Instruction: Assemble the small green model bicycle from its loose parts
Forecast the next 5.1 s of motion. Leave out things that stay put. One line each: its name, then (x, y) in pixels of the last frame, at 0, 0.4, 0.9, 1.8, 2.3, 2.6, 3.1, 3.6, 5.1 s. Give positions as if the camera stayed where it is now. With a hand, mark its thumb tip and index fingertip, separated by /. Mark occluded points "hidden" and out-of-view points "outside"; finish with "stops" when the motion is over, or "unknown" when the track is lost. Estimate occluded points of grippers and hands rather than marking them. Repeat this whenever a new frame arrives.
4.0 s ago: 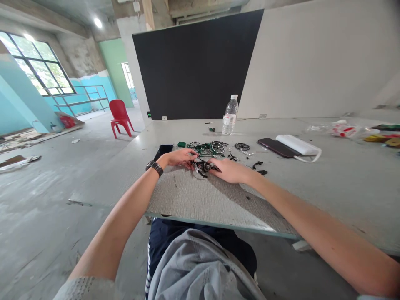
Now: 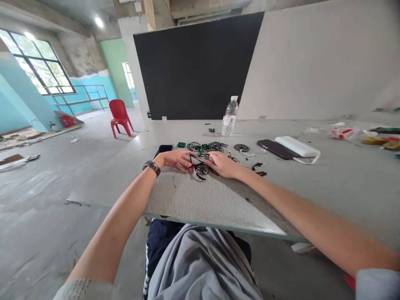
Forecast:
left hand: (193, 166)/(198, 158) (196, 162)/(199, 160) (195, 161)/(195, 160) (198, 155)/(195, 161) stops

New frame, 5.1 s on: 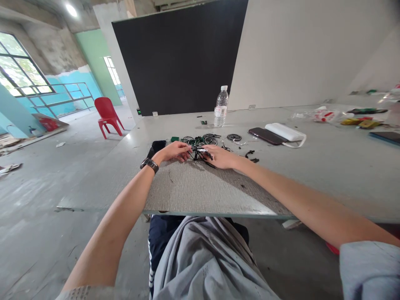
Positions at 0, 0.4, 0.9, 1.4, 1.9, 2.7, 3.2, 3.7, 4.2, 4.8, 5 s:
left hand: (194, 147)/(192, 154) (195, 149)/(192, 154) (194, 150)/(189, 156) (190, 149)/(188, 153) (192, 150)/(188, 155) (192, 149)/(190, 152) (191, 152)/(191, 152) (191, 156)/(190, 154) stops
right hand: (202, 158)/(197, 157) (200, 157)/(200, 158) (201, 156)/(203, 157) (206, 154)/(206, 155) (220, 140)/(220, 143) (220, 152)/(218, 153) (219, 154)/(216, 152) (218, 153)/(215, 154) (210, 146)/(205, 144) (206, 152)/(198, 143) (207, 153)/(199, 141)

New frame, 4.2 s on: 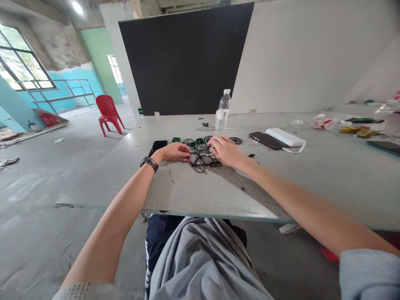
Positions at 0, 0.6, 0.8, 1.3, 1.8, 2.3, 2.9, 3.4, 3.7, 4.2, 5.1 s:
right hand: (211, 148)/(206, 146) (207, 154)/(199, 144) (208, 154)/(200, 142) (205, 154)/(201, 145) (205, 155)/(200, 145) (205, 156)/(200, 147) (206, 157)/(199, 147) (204, 157)/(199, 147) (205, 157)/(198, 151) stops

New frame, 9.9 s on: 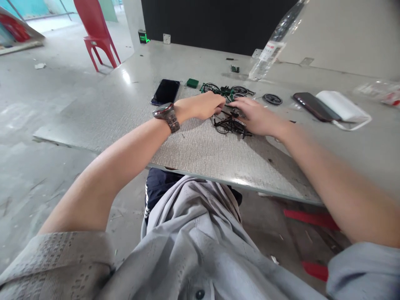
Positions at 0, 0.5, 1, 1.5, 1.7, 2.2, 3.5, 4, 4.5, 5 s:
black model bicycle frame: (228, 124) (230, 124) (228, 124) (229, 124) (229, 124) (229, 124) (232, 131) (232, 131) (232, 133) (236, 134)

